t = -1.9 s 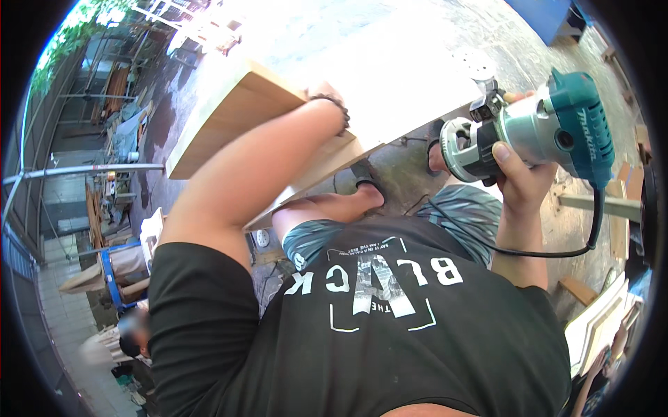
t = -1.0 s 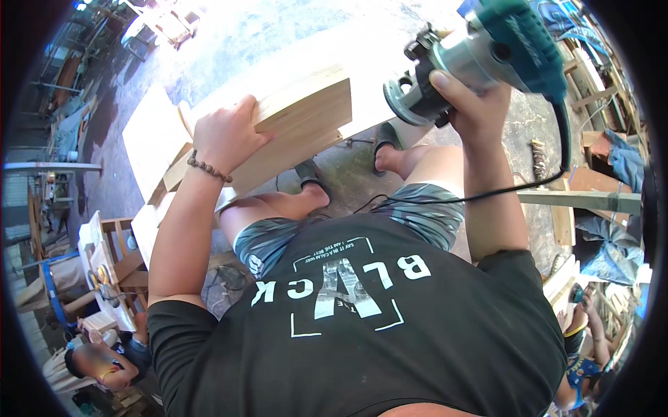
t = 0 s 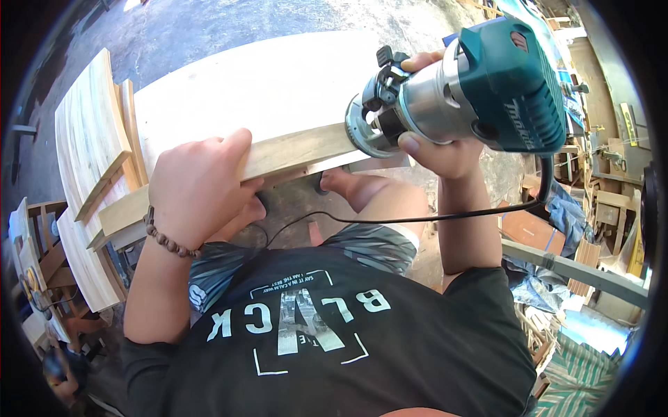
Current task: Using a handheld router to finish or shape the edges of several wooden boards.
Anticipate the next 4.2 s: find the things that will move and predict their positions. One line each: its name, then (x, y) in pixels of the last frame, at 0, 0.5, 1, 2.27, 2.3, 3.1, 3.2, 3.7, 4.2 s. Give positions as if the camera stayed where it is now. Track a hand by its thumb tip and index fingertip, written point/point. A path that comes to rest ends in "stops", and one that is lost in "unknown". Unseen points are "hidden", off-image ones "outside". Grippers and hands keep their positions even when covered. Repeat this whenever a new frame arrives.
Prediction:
teal and silver Makita trim router: (454, 99) (443, 81) (445, 88) (499, 226) (498, 227) (495, 236) stops
light laminated wooden board: (261, 165) (256, 164) (258, 164) (265, 188) (269, 189) (261, 178) (263, 181) (255, 176) (248, 132)
left hand: (250, 181)/(232, 161) (251, 179)/(236, 159) (259, 187)/(232, 160) (327, 152)/(321, 115) (331, 148)/(327, 112) (332, 126)/(329, 93) (338, 128)/(339, 100) (335, 124)/(315, 85) (239, 66)/(215, 28)
right hand: (393, 149)/(423, 55) (396, 133)/(418, 42) (397, 140)/(428, 43) (467, 231)/(508, 193) (466, 233)/(506, 196) (467, 239)/(504, 207) stops

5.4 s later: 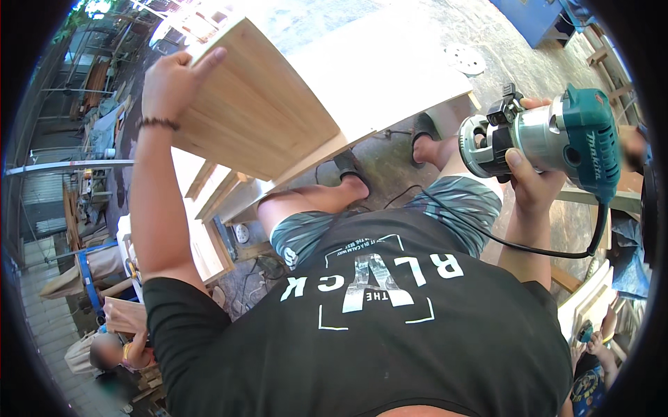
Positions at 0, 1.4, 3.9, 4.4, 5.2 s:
teal and silver Makita trim router: (545, 138) (403, 111) (387, 127) (375, 114) (365, 84)
light laminated wooden board: (254, 109) (310, 141) hidden hidden (328, 159)
left hand: (223, 54)/(194, 76) (327, 140)/(296, 115) unknown
right hand: (511, 150)/(541, 103) (381, 140)/(385, 107) (379, 162)/(375, 102) (360, 140)/(374, 86) (349, 107)/(365, 56)

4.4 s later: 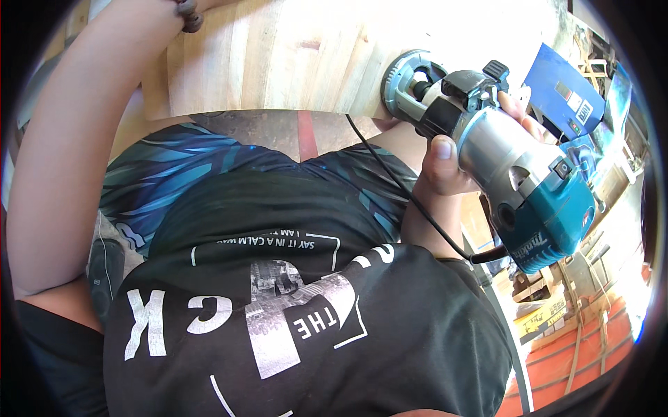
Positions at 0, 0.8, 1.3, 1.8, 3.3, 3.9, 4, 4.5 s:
teal and silver Makita trim router: (496, 156) (530, 100) (546, 65) (553, 55) hidden (552, 109) (545, 122) (541, 122)
light laminated wooden board: hidden (293, 43) (308, 19) (305, 6) outside outside outside outside
right hand: (432, 138)/(524, 105) (486, 81)/(557, 69) (485, 34)/(569, 40) (492, 23)/(570, 29) unknown

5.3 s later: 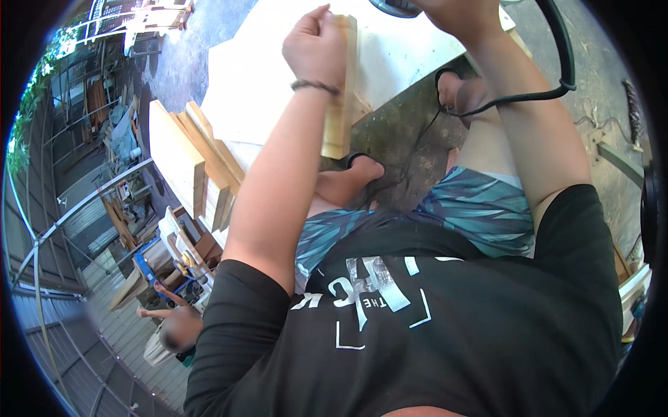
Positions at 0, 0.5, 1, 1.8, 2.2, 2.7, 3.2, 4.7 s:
teal and silver Makita trim router: (397, 6) outside (437, 6) (419, 65) (413, 68) (406, 75) (412, 81) (376, 17)
light laminated wooden board: (334, 89) (298, 76) (320, 92) (336, 120) (334, 122) (331, 124) (327, 129) hidden
left hand: (331, 24)/(327, 19) (247, 78)/(219, 73) (263, 118)/(235, 124) (298, 109)/(257, 86) unknown
right hand: outside outside (409, 47)/outside (408, 109)/(376, 37) (406, 112)/(368, 47) (399, 115)/(366, 42) (403, 124)/(379, 42) (371, 64)/outside

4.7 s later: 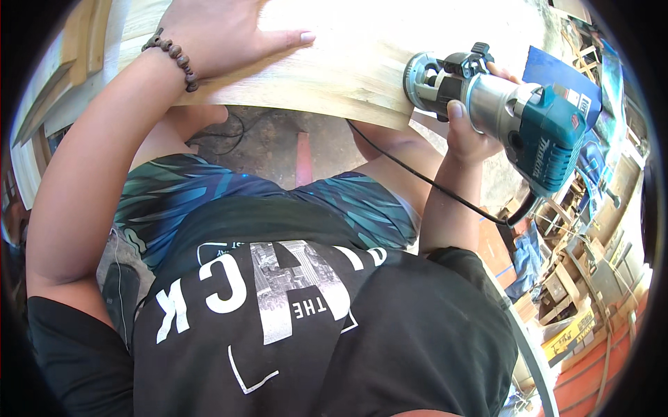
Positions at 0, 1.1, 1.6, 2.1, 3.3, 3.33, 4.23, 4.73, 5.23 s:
teal and silver Makita trim router: (499, 109) outside (535, 12) (523, 5) (493, 131) (492, 133) (473, 187) (488, 186) (487, 191)
light laminated wooden board: hidden hidden (300, 16) (296, 15) (299, 69) (298, 70) (311, 53) (355, 19) (373, 21)
right hand: (444, 101)/(512, 72) outside outside outside (437, 124)/(511, 89) (432, 127)/(506, 91) (421, 178)/(491, 148) (464, 163)/(504, 166) (464, 167)/(496, 168)

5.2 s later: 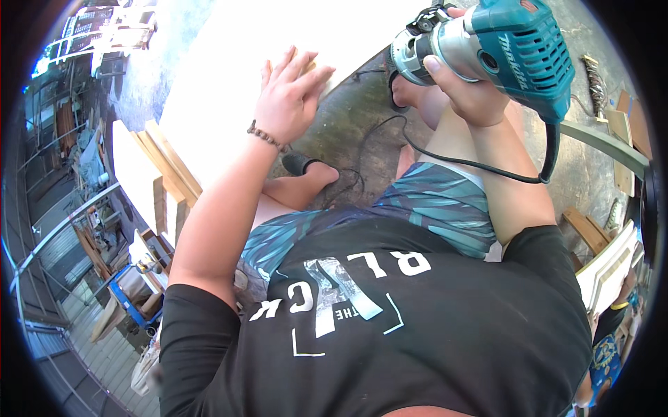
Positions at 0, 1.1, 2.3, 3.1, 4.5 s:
teal and silver Makita trim router: (482, 52) (435, 60) (291, 100) (276, 108) (267, 107)
light laminated wooden board: (266, 78) (258, 118) (262, 142) (279, 134) (277, 133)
left hand: (318, 84)/(330, 72) (251, 158)/(219, 155) (255, 129)/(219, 97) stops
right hand: (425, 64)/(445, 23) (388, 90)/(400, 32) (300, 140)/(259, 93) (287, 141)/(252, 83) (283, 139)/(243, 83)

